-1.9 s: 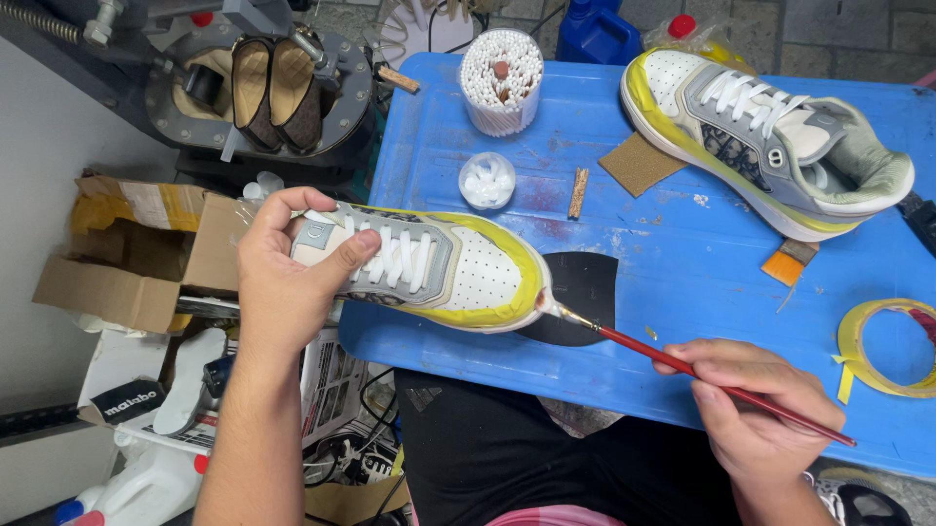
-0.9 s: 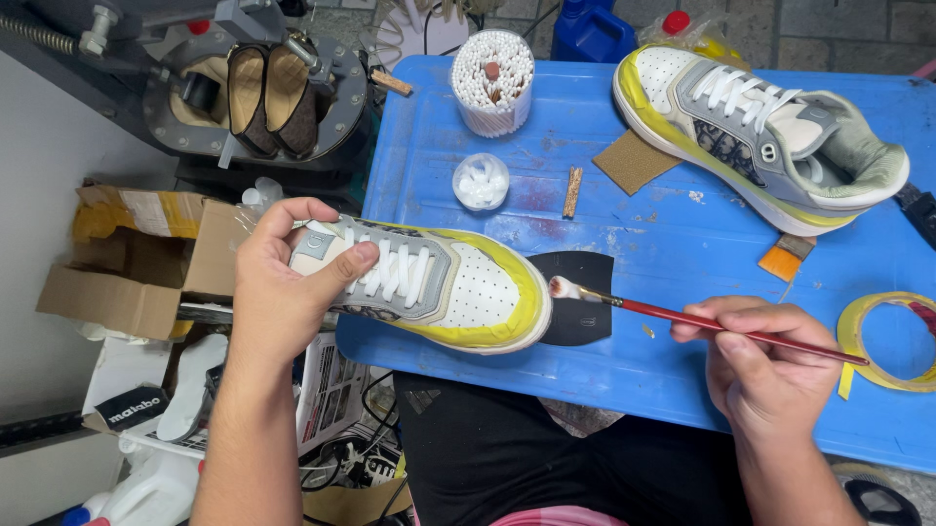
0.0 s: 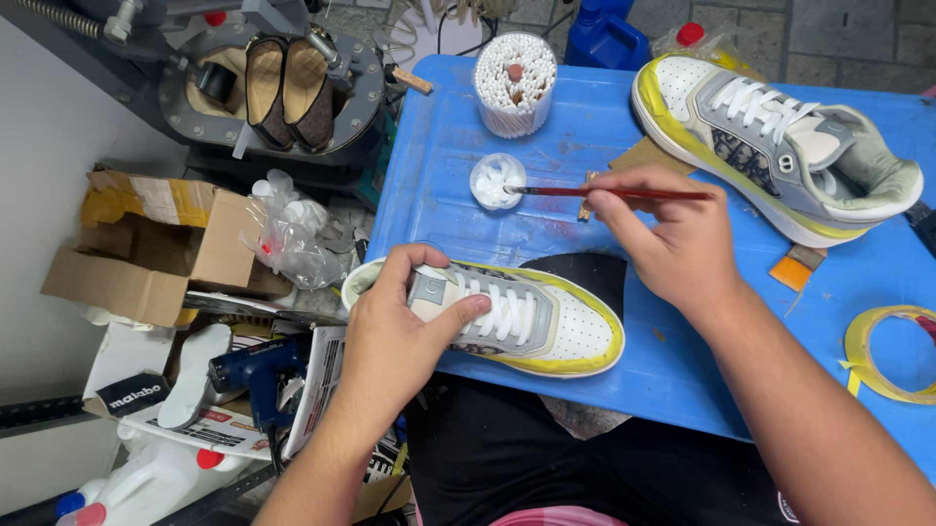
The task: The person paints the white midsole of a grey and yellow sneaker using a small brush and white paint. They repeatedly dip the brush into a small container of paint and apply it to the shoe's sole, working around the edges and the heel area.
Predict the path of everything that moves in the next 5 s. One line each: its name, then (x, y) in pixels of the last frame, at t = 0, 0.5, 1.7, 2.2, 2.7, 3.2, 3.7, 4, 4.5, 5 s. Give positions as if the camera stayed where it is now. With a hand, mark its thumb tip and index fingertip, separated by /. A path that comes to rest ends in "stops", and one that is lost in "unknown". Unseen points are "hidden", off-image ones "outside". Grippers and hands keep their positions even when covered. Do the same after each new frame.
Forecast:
grey and white sneaker with yellow tape: (490, 314) (480, 304) (509, 290) (520, 303) (521, 301) (524, 299) (537, 301) stops
red-handled paintbrush: (610, 191) (582, 169) (809, 236) (821, 336) (809, 344) (779, 366) (736, 398) (734, 401) (733, 431) (751, 394)
left hand: (481, 304)/(441, 265) (464, 332)/(429, 244) (461, 307)/(435, 313) (467, 316)/(449, 317) (464, 319)/(455, 314) (469, 315)/(469, 304) (490, 327)/(479, 328) (491, 327)/(478, 330) (490, 323)/(479, 327) (485, 316)/(473, 322)
right hand: (599, 201)/(596, 190) (572, 167)/(572, 169) (861, 242)/(833, 254) (842, 340)/(836, 337) (791, 334)/(805, 330) (754, 355)/(776, 346) (715, 388)/(738, 374) (715, 392)/(737, 377) (717, 407)/(742, 398) (728, 383)/(755, 373)

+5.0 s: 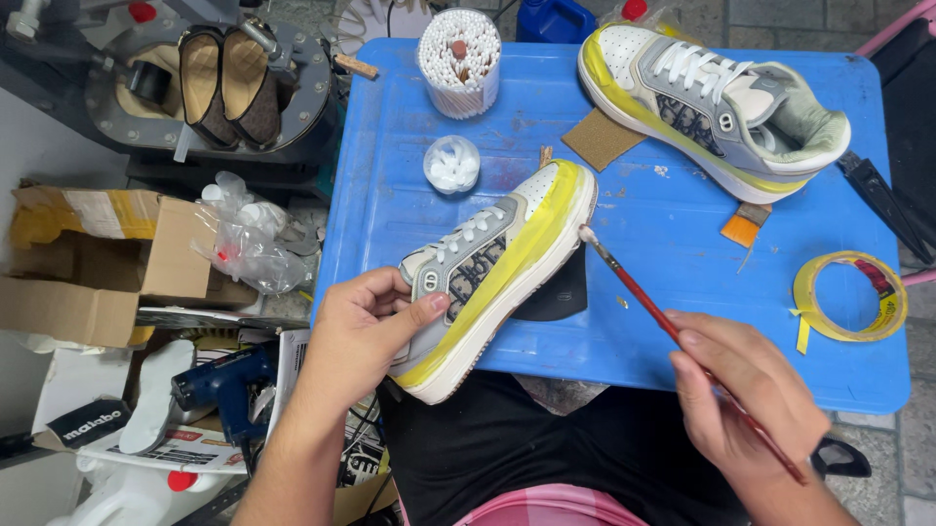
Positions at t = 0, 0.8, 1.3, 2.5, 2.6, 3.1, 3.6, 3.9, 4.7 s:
grey and white sneaker with yellow tape: (487, 279) (484, 269) (488, 269) (513, 250) (516, 249) (520, 240) (523, 239) (531, 245) (528, 297)
red-handled paintbrush: (692, 354) (593, 409) (587, 425) (655, 417) (629, 420) (591, 441) (619, 428) (762, 405) (558, 172)
left hand: (439, 303)/(430, 310) (430, 283)/(426, 292) (430, 277)/(425, 289) (467, 261)/(461, 267) (473, 260)/(468, 264) (480, 252)/(474, 257) (479, 253)/(476, 254) (495, 294)/(469, 292) (486, 401)/(470, 370)
right hand: (672, 345)/(693, 332) (594, 424)/(605, 408) (596, 447)/(608, 428) (636, 416)/(647, 395) (622, 433)/(631, 408) (600, 462)/(610, 438) (613, 452)/(624, 430) (791, 428)/(792, 406) (550, 178)/(547, 167)

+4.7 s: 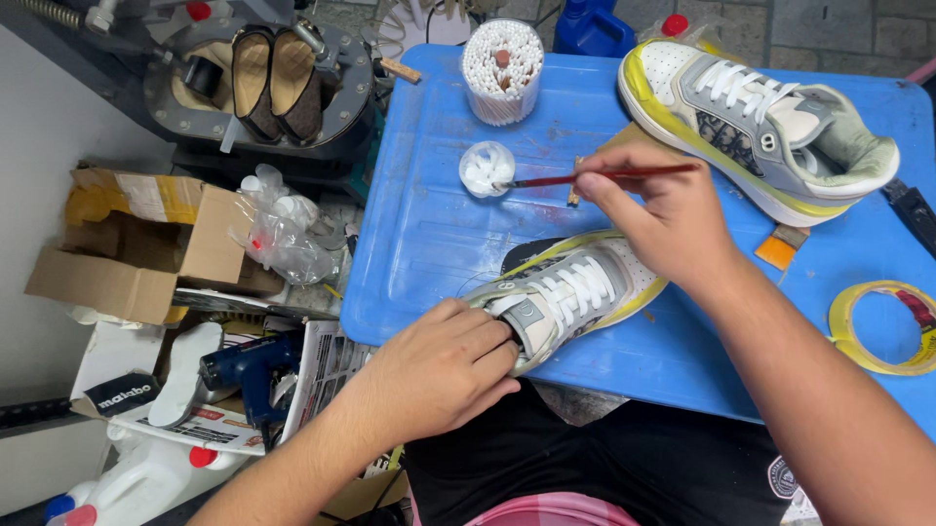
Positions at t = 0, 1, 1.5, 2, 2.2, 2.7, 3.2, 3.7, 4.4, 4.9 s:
grey and white sneaker with yellow tape: (559, 297) (587, 301) (731, 308) (758, 302) (764, 301) (808, 300) (843, 310) (838, 311) (670, 281) (595, 290)
red-handled paintbrush: (597, 177) (850, 287) outside outside outside outside outside outside (869, 468) outside
left hand: (511, 395)/(497, 364) (583, 429)/(527, 397) (785, 362)/(688, 345) (810, 340)/(707, 337) (832, 326)/(731, 324) (877, 340)/(789, 316) (837, 374)/(837, 304) (888, 377)/(818, 292) (758, 238)/(692, 224) (670, 229)/(590, 216)
right hand: (588, 182)/(586, 171) (921, 302)/(887, 310) outside outside outside outside outside outside (855, 476)/(901, 474) outside

